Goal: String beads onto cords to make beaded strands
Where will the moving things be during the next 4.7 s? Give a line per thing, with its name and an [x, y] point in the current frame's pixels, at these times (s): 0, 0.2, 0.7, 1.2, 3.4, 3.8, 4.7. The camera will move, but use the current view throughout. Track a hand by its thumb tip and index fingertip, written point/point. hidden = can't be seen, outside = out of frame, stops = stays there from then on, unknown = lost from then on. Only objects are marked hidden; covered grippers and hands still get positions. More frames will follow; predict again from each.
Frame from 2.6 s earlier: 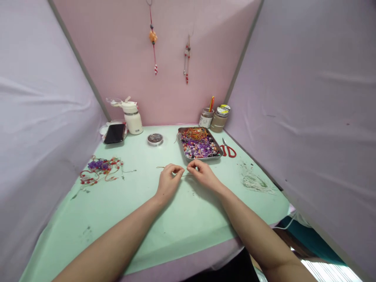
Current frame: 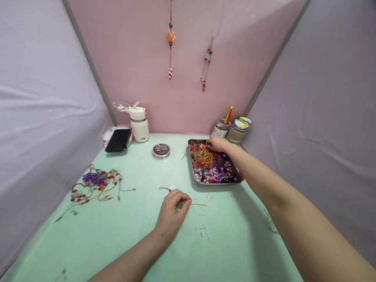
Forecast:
small white and red lighter: [205, 146] [205, 146] [222, 139] [220, 152] [205, 211] [208, 206] hidden
left hand: [189, 199]/[190, 205] [189, 199]/[190, 205] [189, 199]/[190, 204] [188, 199]/[190, 204] [189, 195]/[190, 197] [191, 198]/[192, 200] [188, 195]/[189, 197]
right hand: [210, 146]/[206, 145] [211, 147]/[208, 144] [222, 142]/[221, 140] [216, 143]/[212, 147] [208, 188]/[199, 202] [197, 196]/[200, 202] [206, 194]/[202, 198]

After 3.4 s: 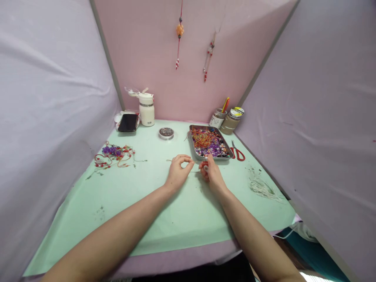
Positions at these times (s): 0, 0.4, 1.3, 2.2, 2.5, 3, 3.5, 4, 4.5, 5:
small white and red lighter: [206, 167] [208, 162] hidden [223, 168] stops
right hand: [207, 155]/[200, 168] [199, 160]/[200, 166] [205, 164]/[201, 167] [198, 162]/[198, 163] [197, 163]/[197, 163] stops

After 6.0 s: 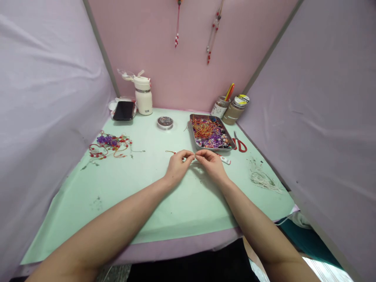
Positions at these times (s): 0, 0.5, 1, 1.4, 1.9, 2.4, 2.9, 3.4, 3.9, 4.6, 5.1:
tan cord with beads: [186, 159] [190, 160] [190, 160] [191, 160] [191, 160] [186, 156] [189, 157] [192, 158] stops
left hand: [194, 155]/[195, 157] [195, 155]/[195, 157] [195, 154]/[196, 157] [196, 155]/[195, 158] [195, 156]/[195, 158] [183, 157]/[185, 156] [192, 157]/[194, 159] [192, 156]/[195, 159] [195, 160]/[195, 160] [196, 159]/[198, 157] [195, 157]/[196, 157]
right hand: [196, 156]/[196, 155] [196, 156]/[196, 156] [197, 156]/[197, 157] [198, 155]/[196, 157] [199, 156]/[198, 159] [211, 149]/[210, 151] [208, 151]/[207, 152] [196, 157]/[193, 157] [198, 154]/[197, 154] [196, 156]/[195, 157] [197, 154]/[197, 158]

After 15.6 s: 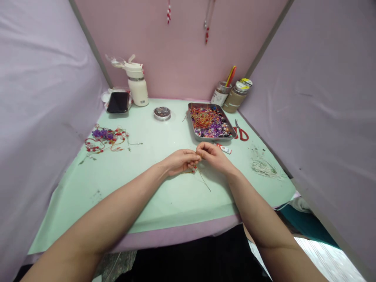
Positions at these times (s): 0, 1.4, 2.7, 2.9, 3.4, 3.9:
tan cord with beads: [196, 164] [194, 158] [193, 157] stops
left hand: [203, 157]/[199, 160] [198, 151]/[197, 153] [197, 150]/[196, 153] stops

